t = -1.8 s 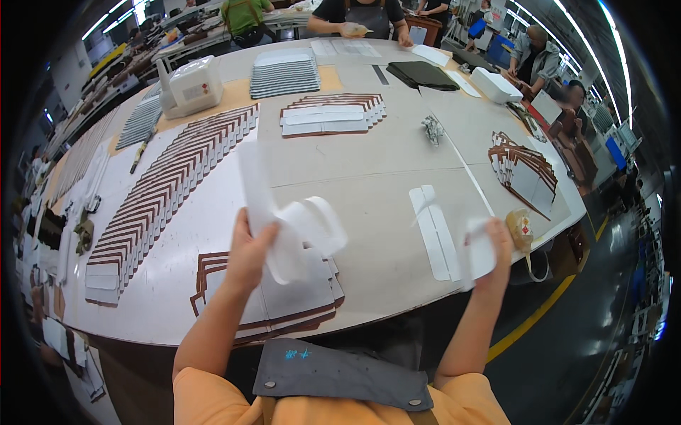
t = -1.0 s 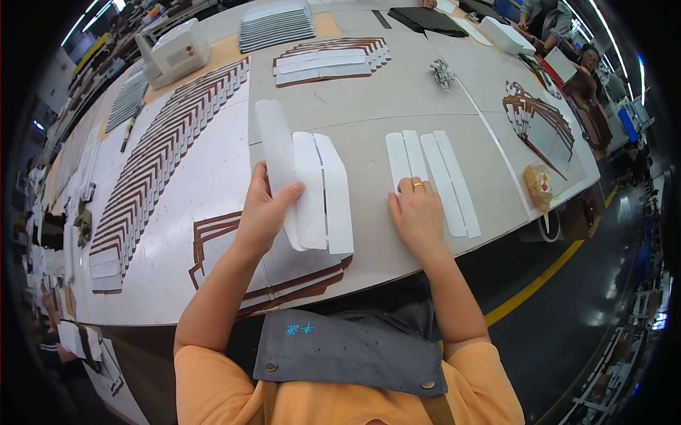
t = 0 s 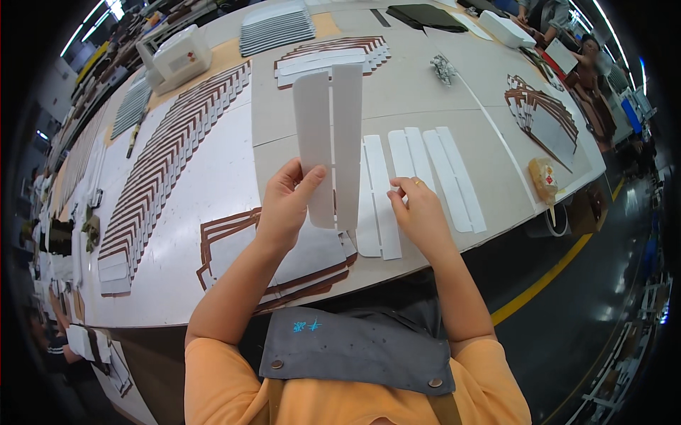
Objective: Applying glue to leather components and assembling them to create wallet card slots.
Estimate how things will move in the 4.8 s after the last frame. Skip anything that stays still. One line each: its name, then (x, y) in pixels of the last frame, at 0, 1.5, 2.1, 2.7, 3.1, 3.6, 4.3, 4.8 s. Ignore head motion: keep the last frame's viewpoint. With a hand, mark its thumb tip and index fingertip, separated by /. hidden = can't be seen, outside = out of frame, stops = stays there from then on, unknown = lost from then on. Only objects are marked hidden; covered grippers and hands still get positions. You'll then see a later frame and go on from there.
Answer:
white slotted lining piece: (455, 178) (478, 169) (496, 157) (496, 157) (496, 157) (496, 157) (482, 170) (480, 171)
white slotted lining piece: (413, 170) (413, 170) (413, 170) (413, 170) (413, 170) (454, 178) hidden hidden
white slotted lining piece: hidden hidden hidden (507, 150) (504, 167) stops
white slotted lining piece: (331, 147) (396, 123) (472, 152) (405, 64) (421, 92) stops
left hand: (320, 168)/(326, 162) (380, 135)/(380, 125) (455, 155)/(450, 145) (394, 65)/(392, 53) (406, 82)/(415, 75) (453, 201)/(456, 176) unknown
right hand: (393, 194)/(394, 185) (482, 173)/(482, 164) (477, 166)/(473, 171) (520, 161)/(516, 161) (510, 178)/(514, 168) (511, 179)/(517, 161) (488, 190)/(492, 169) (495, 190)/(494, 170)

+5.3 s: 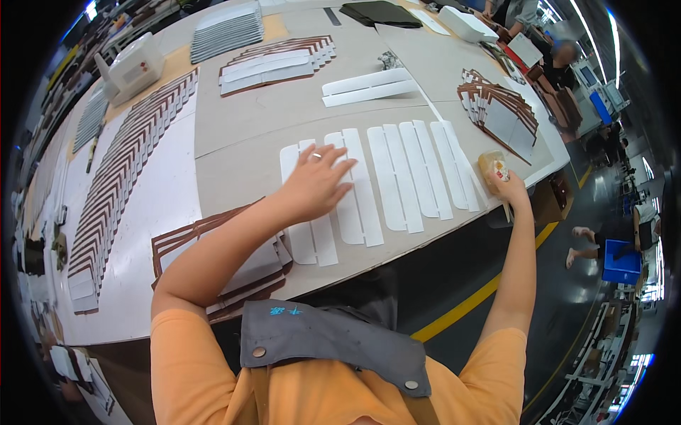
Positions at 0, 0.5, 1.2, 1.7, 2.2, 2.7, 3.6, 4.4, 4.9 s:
amber glue squeeze bottle: (494, 173) (450, 128) (355, 105) (342, 103) (345, 125) (359, 178) (352, 107) (365, 172) (381, 253)
left hand: (347, 188)/(352, 163) (293, 203)/(294, 184) (298, 209)/(297, 191) (300, 210)/(297, 192) (297, 210)/(295, 190) (295, 209)/(293, 190) (296, 215)/(295, 196) (294, 214)/(294, 195) (292, 211)/(290, 194)
right hand: (490, 172)/(503, 174) (470, 128)/(452, 127) (361, 103)/(365, 109) (344, 102)/(359, 100) (348, 125)/(354, 126) (359, 182)/(367, 175) (355, 102)/(361, 107) (365, 171)/(370, 171) (368, 301)/(381, 219)

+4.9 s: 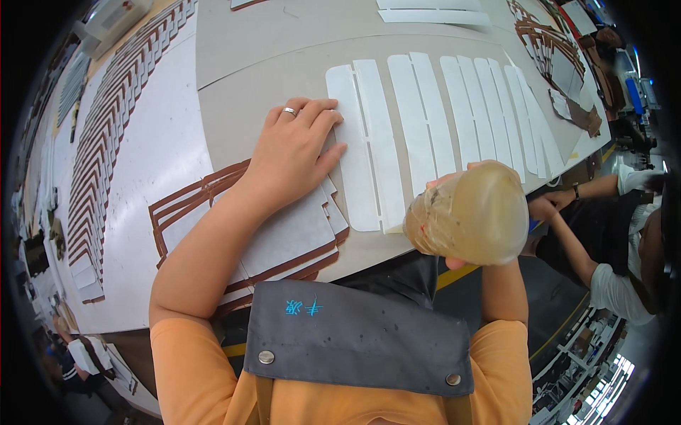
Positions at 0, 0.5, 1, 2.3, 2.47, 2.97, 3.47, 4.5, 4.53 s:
amber glue squeeze bottle: (468, 215) (525, 107) (437, 27) (474, 161) (507, 131) (480, 31) (472, 37) (511, 56) (506, 48)
left hand: (336, 146)/(334, 123) (335, 148)/(335, 124) (339, 151)/(340, 126) (332, 144)/(336, 122) (326, 147)/(331, 126) (393, 147)/(393, 124) (398, 160)/(400, 134) (396, 153)/(394, 133) (397, 154)/(394, 134)
right hand: (440, 271)/(466, 169) (531, 132)/(517, 89) (424, 30)/(432, 24) (479, 162)/(467, 147) (533, 132)/(494, 119) (482, 25)/(473, 30) (468, 31)/(468, 38) (516, 58)/(496, 60) (510, 45)/(493, 47)

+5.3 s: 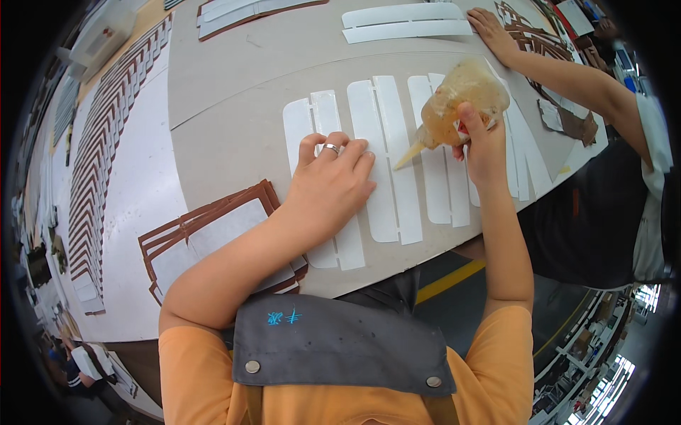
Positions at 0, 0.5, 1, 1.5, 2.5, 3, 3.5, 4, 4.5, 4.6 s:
amber glue squeeze bottle: (464, 103) (481, 225) (513, 103) (461, 47) (486, 148) (527, 116) (486, 48) (497, 86) (502, 159) (508, 162)
left hand: (361, 186)/(366, 160) (359, 179)/(357, 156) (358, 180)/(360, 156) (365, 179)/(362, 165) (354, 175)/(362, 154) (360, 169)/(360, 148) (409, 179)/(414, 154) (409, 171)/(405, 155) (408, 171)/(406, 149) (407, 172)/(406, 147)
right hand: (457, 102)/(459, 100) (446, 259)/(480, 190) (510, 116)/(503, 95) (445, 50)/(467, 39) (482, 150)/(482, 137) (547, 122)/(521, 104) (480, 47)/(487, 45) (495, 83)/(494, 84) (500, 165)/(495, 154) (513, 164)/(503, 153)

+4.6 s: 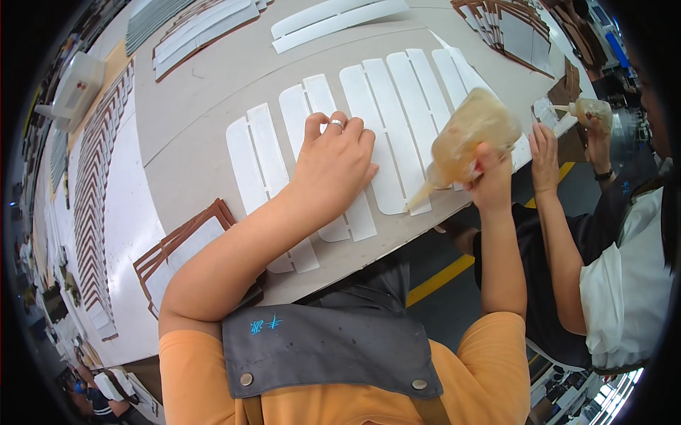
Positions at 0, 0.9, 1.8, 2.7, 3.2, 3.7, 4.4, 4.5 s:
amber glue squeeze bottle: (473, 136) (436, 28) (487, 204) (432, 24) (453, 34) (482, 100) (516, 78) (502, 53)
left hand: (366, 167)/(359, 143) (369, 170)/(361, 150) (363, 165)/(357, 140) (366, 168)/(363, 148) (365, 163)/(366, 149) (368, 159)/(362, 140) (369, 155)/(365, 128) (374, 150)/(366, 124)
right hand: (477, 138)/(468, 128) (426, 26)/(440, 25) (451, 237)/(494, 163) (413, 30)/(437, 16) (444, 31)/(449, 34) (472, 104)/(480, 93) (524, 77)/(508, 70) (506, 50)/(491, 50)

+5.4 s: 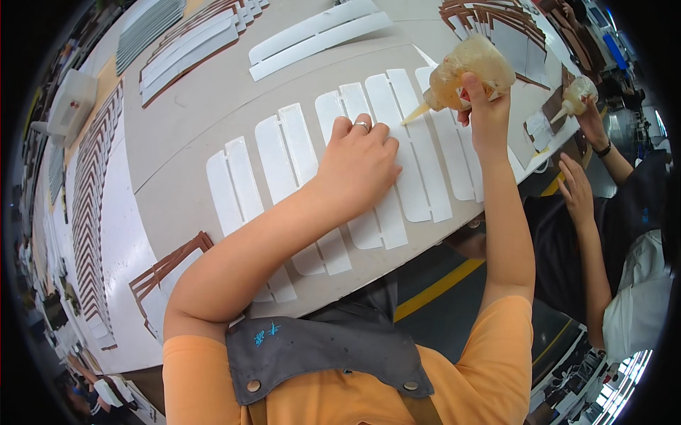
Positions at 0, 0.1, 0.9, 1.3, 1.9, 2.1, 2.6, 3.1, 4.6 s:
amber glue squeeze bottle: (470, 74) (476, 87) (510, 103) (456, 34) (482, 92) (494, 127) (508, 222) (495, 74) (509, 133)
left hand: (387, 170)/(385, 150) (386, 168)/(383, 149) (389, 159)/(381, 146) (392, 164)/(385, 149) (391, 163)/(384, 146) (389, 160)/(381, 144) stops
right hand: (467, 71)/(468, 73) (470, 86)/(474, 85) (512, 105)/(501, 96) (447, 32)/(448, 31) (476, 92)/(486, 85) (484, 130)/(493, 120) (463, 247)/(525, 193) (475, 78)/(484, 66) (504, 134)/(510, 125)

